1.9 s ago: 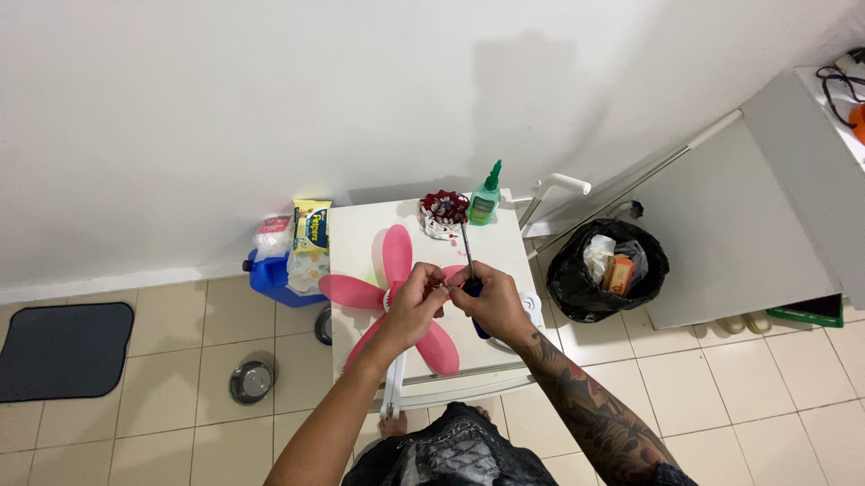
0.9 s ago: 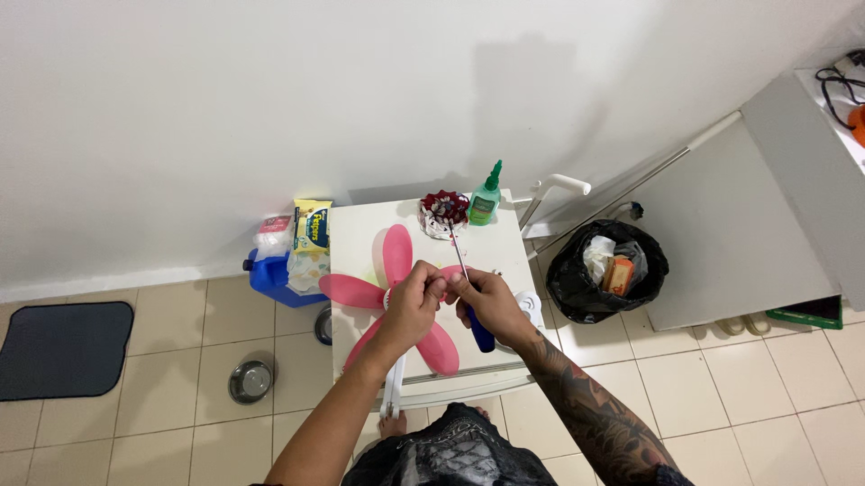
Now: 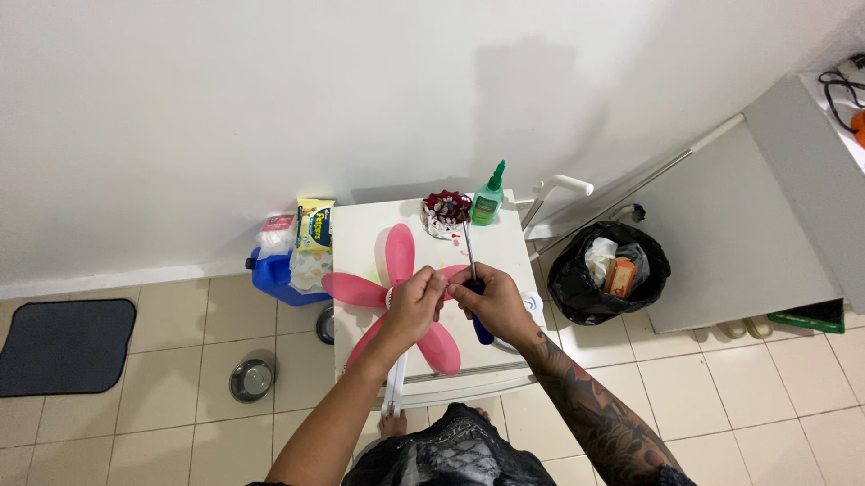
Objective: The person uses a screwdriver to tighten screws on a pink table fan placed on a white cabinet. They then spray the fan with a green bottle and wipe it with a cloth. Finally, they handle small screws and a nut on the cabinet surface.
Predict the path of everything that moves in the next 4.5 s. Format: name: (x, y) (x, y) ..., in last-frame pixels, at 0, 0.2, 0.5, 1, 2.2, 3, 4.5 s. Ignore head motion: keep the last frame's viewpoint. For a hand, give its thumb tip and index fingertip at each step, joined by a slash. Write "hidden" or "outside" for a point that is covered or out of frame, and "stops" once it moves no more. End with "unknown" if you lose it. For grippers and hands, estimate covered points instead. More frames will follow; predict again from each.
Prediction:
blue-handled screwdriver: (476, 286) (473, 286) (472, 283) (477, 289) (455, 301) (432, 301) (436, 339)
left hand: (442, 274)/(440, 294) (445, 281)/(444, 285) (444, 274)/(437, 286) (445, 277)/(435, 286) (427, 296)/(418, 294) (396, 301)/(396, 310) (408, 348)/(386, 337)
right hand: (450, 288)/(452, 287) (449, 289)/(452, 286) (449, 291)/(455, 287) (457, 275)/(452, 286) (434, 293)/(431, 306) (411, 307)/(416, 305) (421, 338)/(423, 338)

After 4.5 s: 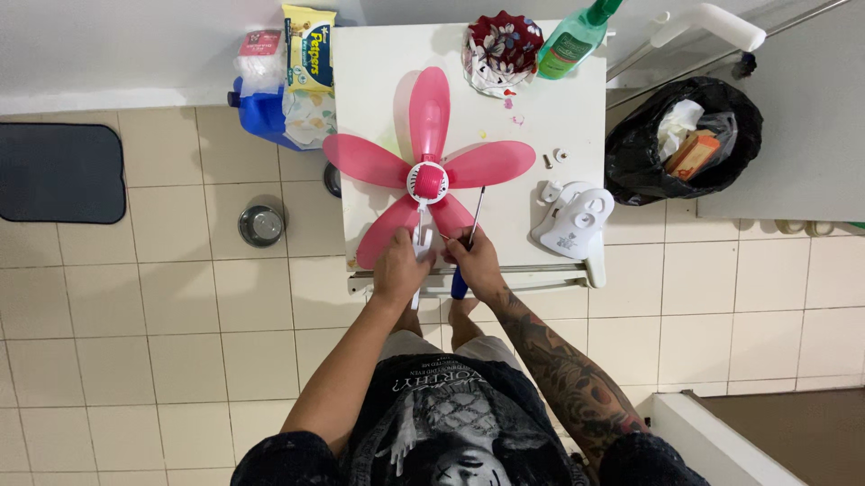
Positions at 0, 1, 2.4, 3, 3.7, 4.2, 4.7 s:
blue-handled screwdriver: (469, 243) (465, 243) (464, 256) (450, 265) (457, 251) (460, 246) (459, 241)
left hand: (434, 253)/(408, 237) (447, 230)/(425, 220) (442, 233)/(427, 229) (441, 222)/(424, 233) (424, 201)/(439, 216) (436, 208)/(446, 204) (424, 212)/(426, 211)
right hand: (451, 240)/(453, 239) (450, 234)/(452, 231) (445, 251)/(440, 255) (434, 259)/(432, 266) (441, 245)/(436, 254) (447, 241)/(440, 246) (445, 239)/(442, 245)

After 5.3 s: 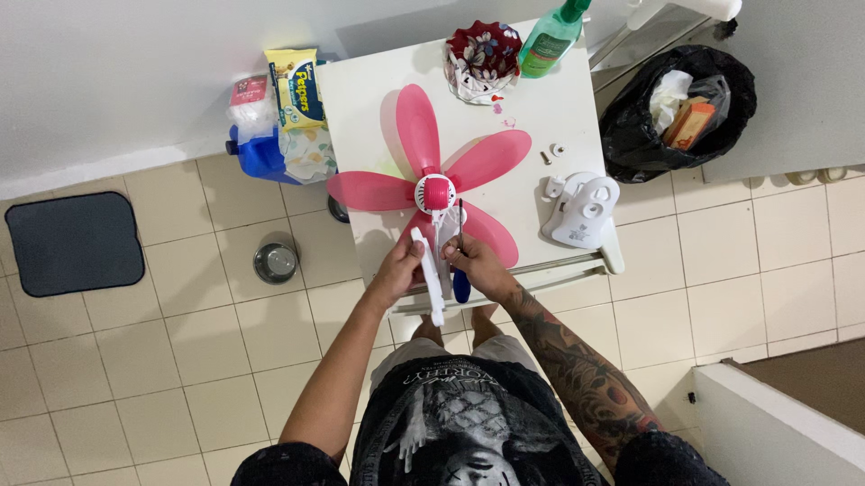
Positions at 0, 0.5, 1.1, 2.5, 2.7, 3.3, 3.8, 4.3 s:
left hand: (419, 241)/(428, 239) (423, 240)/(421, 238) (437, 240)/(436, 230) (443, 245)/(441, 237) (446, 243)/(443, 236) (445, 237)/(441, 231) stops

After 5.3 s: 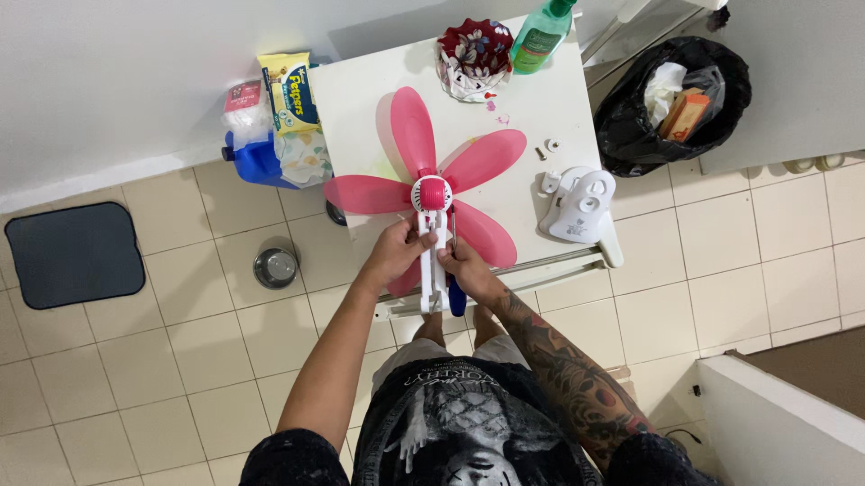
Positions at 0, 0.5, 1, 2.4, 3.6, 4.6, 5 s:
blue-handled screwdriver: (454, 266) (454, 266) (453, 264) (469, 254) (466, 226) stops
right hand: (440, 250)/(438, 255) (439, 251)/(437, 253) (438, 251)/(439, 256) (458, 244)/(451, 240) (446, 223)/(448, 223) stops

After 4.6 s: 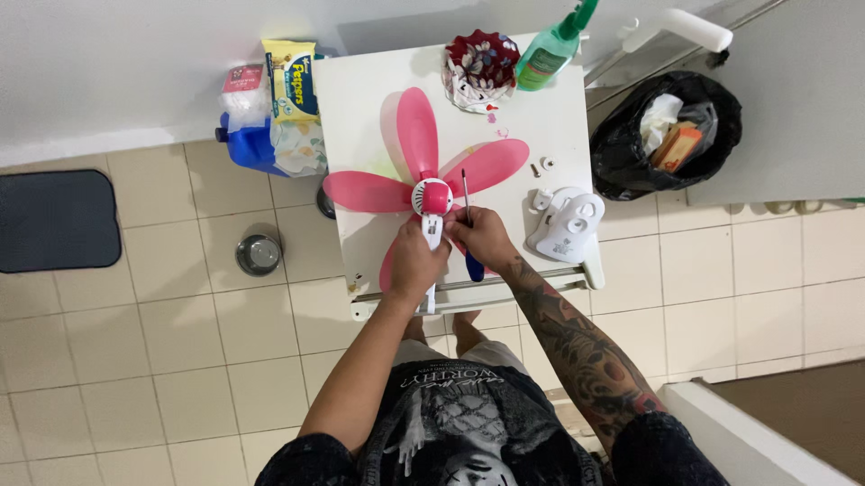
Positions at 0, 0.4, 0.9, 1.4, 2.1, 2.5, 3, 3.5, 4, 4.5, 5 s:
blue-handled screwdriver: (469, 225) (469, 229) (477, 230) (476, 222) (472, 226) (474, 229) (474, 230) (460, 233) (468, 249) (470, 248) (461, 248)
left hand: (445, 239)/(424, 227) (448, 241)/(427, 234) (451, 235)/(428, 233) (455, 232)/(430, 228) (458, 237)/(443, 227) (462, 233)/(443, 233) (463, 232)/(444, 224) (444, 254)/(449, 226) (419, 241)/(431, 239) (424, 223)/(428, 219) (422, 217)/(424, 218)
right hand: (449, 226)/(449, 226) (449, 228)/(451, 227) (455, 225)/(454, 225) (455, 220)/(454, 221) (455, 228)/(454, 229) (451, 224)/(455, 228) (447, 227)/(453, 227) (436, 240)/(451, 229) (438, 233)/(451, 224) stops

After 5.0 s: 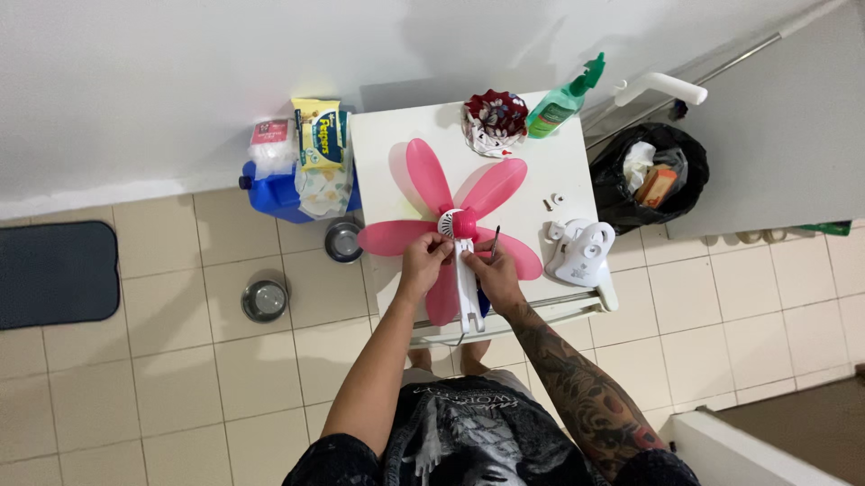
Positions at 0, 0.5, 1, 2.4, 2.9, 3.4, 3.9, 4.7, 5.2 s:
blue-handled screwdriver: (489, 269) (486, 272) (486, 273) (506, 282) (513, 272) (514, 274) (512, 273) (511, 265) (510, 255)
left hand: (450, 242)/(452, 243) (449, 243)/(449, 247) (457, 250)/(458, 245) stops
right hand: (467, 255)/(473, 252) (464, 254)/(469, 250) (466, 254)/(471, 250) (510, 285)/(496, 268) (520, 287)/(508, 265) (519, 287)/(508, 265) (519, 288)/(508, 266) (535, 281)/(537, 260) (546, 248)/(543, 253)

